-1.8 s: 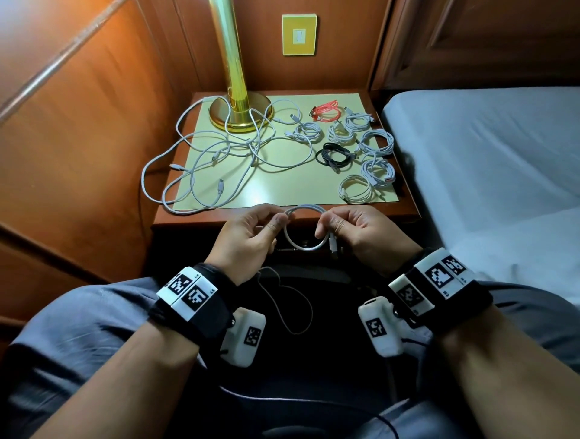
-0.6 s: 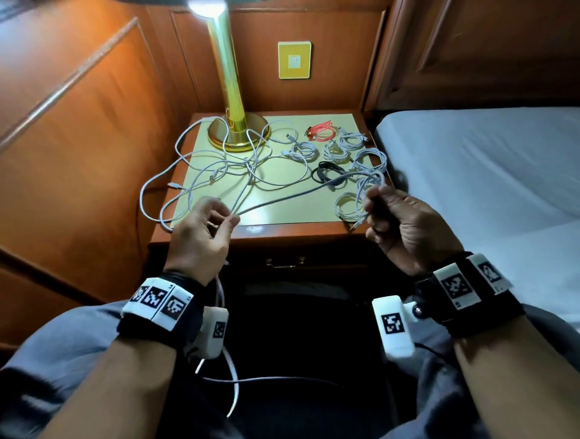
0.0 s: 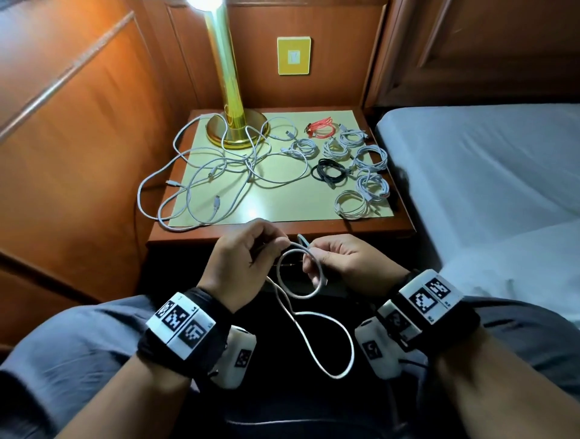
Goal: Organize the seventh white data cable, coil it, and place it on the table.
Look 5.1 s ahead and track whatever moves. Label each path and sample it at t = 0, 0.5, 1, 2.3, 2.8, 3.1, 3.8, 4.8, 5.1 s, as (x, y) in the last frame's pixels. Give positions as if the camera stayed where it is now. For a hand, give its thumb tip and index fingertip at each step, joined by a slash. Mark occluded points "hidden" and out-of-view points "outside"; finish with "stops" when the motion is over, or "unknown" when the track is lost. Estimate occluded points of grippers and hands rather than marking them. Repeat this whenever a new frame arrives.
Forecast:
white data cable: (300, 272) (306, 263) (310, 262) (302, 245) (298, 248) (298, 254) (353, 206) (319, 249) (305, 278)
left hand: (283, 241)/(281, 241) (289, 243)/(282, 240) (302, 250)/(299, 259) (283, 233)/(283, 238) (278, 230)/(282, 250) (290, 235)/(287, 253) (276, 255)/(281, 253) (306, 265)/(296, 277) (297, 272)/(286, 233)
right hand: (309, 251)/(309, 271) (315, 243)/(312, 263) (315, 238)/(323, 258) (311, 239)/(311, 235) (305, 261)/(307, 256) (310, 275)/(297, 258) (379, 196)/(383, 202) (311, 250)/(317, 271) (305, 242)/(321, 273)

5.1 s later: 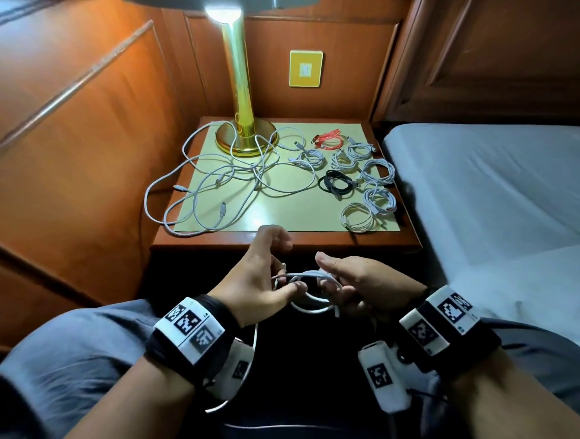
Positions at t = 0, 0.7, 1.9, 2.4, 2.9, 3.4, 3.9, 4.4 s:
white data cable: (311, 290) (340, 239) (364, 224) (326, 252) (308, 277) (310, 264) (302, 264) (309, 268)
left hand: (302, 283)/(292, 243) (307, 289)/(304, 274) (289, 246)/(287, 249) (317, 276)/(311, 272) (314, 273)/(315, 265) (290, 234)/(297, 259) (288, 235)/(285, 264) (302, 235)/(299, 259)
right hand: (312, 253)/(327, 286) (368, 209)/(377, 235) (390, 199)/(394, 224) (319, 254)/(326, 279) (323, 242)/(340, 274) (329, 236)/(331, 262) (313, 253)/(311, 253) (326, 245)/(327, 272)

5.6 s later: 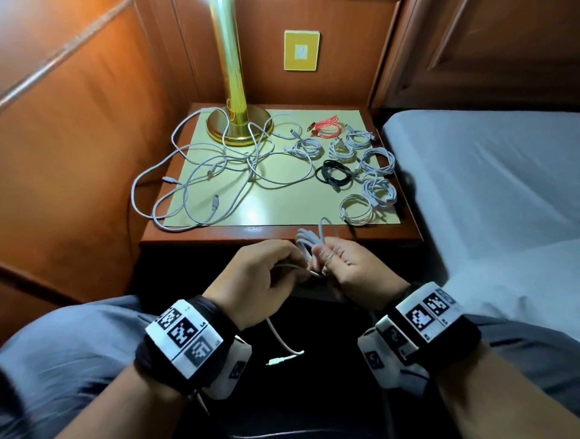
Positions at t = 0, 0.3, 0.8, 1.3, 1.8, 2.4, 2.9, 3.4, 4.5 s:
white data cable: (310, 248) (301, 279) (307, 269) (303, 267) (304, 265) (278, 233) (284, 227) (297, 248) (310, 262)
left hand: (301, 271)/(303, 266) (301, 268)/(289, 228) (295, 249)/(295, 267) (295, 232)/(293, 266) (292, 231)/(288, 265) (246, 201)/(259, 241) (250, 202)/(260, 237) (283, 225)/(278, 258) (299, 243)/(301, 263)
right hand: (314, 244)/(317, 269) (311, 249)/(317, 279) (321, 233)/(337, 261) (311, 240)/(309, 267) (310, 248)/(309, 264) (289, 285)/(289, 265) (323, 242)/(344, 261) (354, 228)/(334, 222) (314, 240)/(316, 259)

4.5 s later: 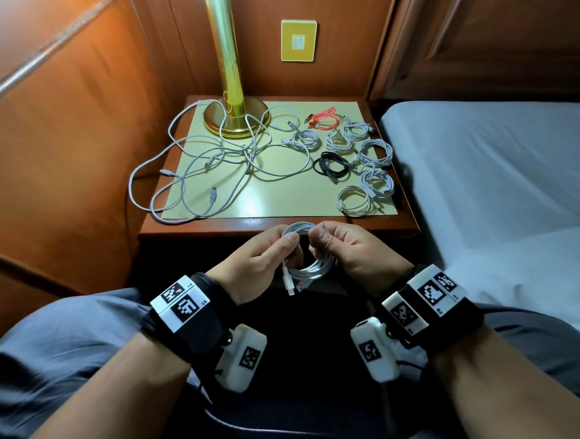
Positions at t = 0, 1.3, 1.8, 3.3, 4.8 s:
white data cable: (307, 252) (316, 251) (314, 249) (319, 234) (316, 238)
left hand: (296, 233)/(298, 253) (290, 241)/(299, 230) (292, 234)/(291, 230) (309, 266)/(301, 243) (303, 254)/(299, 258)
right hand: (311, 231)/(313, 249) (318, 217)/(323, 234) (316, 220)/(320, 240) (331, 201)/(326, 218) (327, 207)/(327, 224)

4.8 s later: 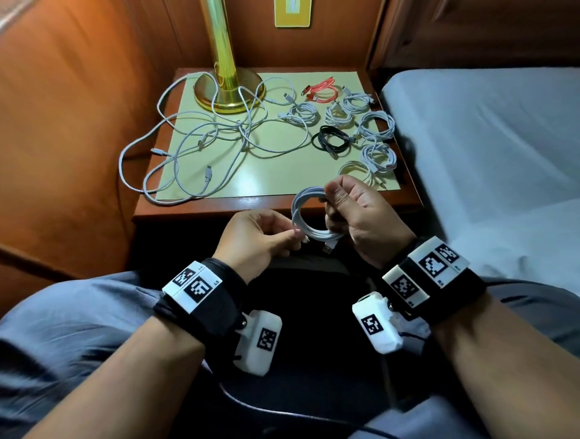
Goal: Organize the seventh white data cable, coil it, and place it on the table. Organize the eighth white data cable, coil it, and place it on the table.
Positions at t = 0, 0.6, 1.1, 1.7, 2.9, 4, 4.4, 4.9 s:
white data cable: (316, 215) (314, 219) (313, 211) (306, 122) (346, 138) (310, 149) (296, 150) (291, 150)
tangled white data cable: (228, 132) (228, 132) (228, 132) (228, 132) (228, 132) (235, 124) (217, 130) (206, 126)
left hand: (304, 232)/(300, 236) (304, 226)/(301, 213) (295, 207)/(307, 211) (273, 108)/(289, 126) (329, 142)/(329, 152) (232, 147)/(224, 154) (203, 155)/(199, 162) (223, 154)/(213, 153)
right hand: (328, 182)/(328, 200) (321, 190)/(320, 205) (324, 180)/(324, 193) (316, 126)/(320, 126) (354, 145)/(351, 153) (319, 148)/(328, 156) (308, 154)/(313, 154) (302, 147)/(312, 157)

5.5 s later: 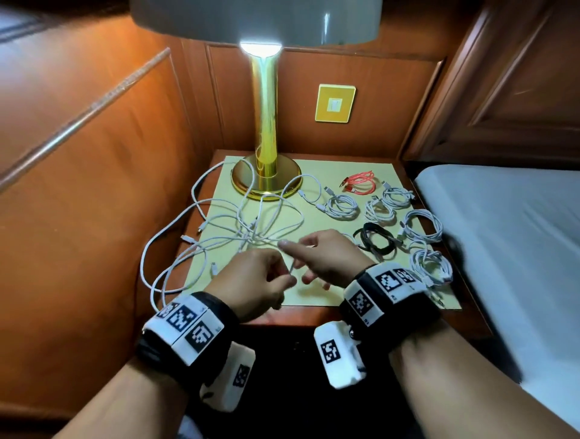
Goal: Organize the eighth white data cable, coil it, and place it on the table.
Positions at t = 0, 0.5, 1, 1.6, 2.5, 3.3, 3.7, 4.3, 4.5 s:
white data cable: (192, 210) (192, 210) (192, 210) (192, 210) (180, 220) (162, 177) (147, 141) hidden outside
left hand: (294, 276)/(284, 284) (207, 264)/(197, 258) (210, 262)/(206, 270) (187, 252)/(186, 259) (157, 271)/(162, 264) unknown
right hand: (281, 243)/(295, 251) (286, 214)/(279, 208) (281, 229)/(277, 221) (297, 266)/(289, 254) (265, 280)/(272, 244) (224, 248)/(243, 195) (157, 134)/(120, 103) unknown

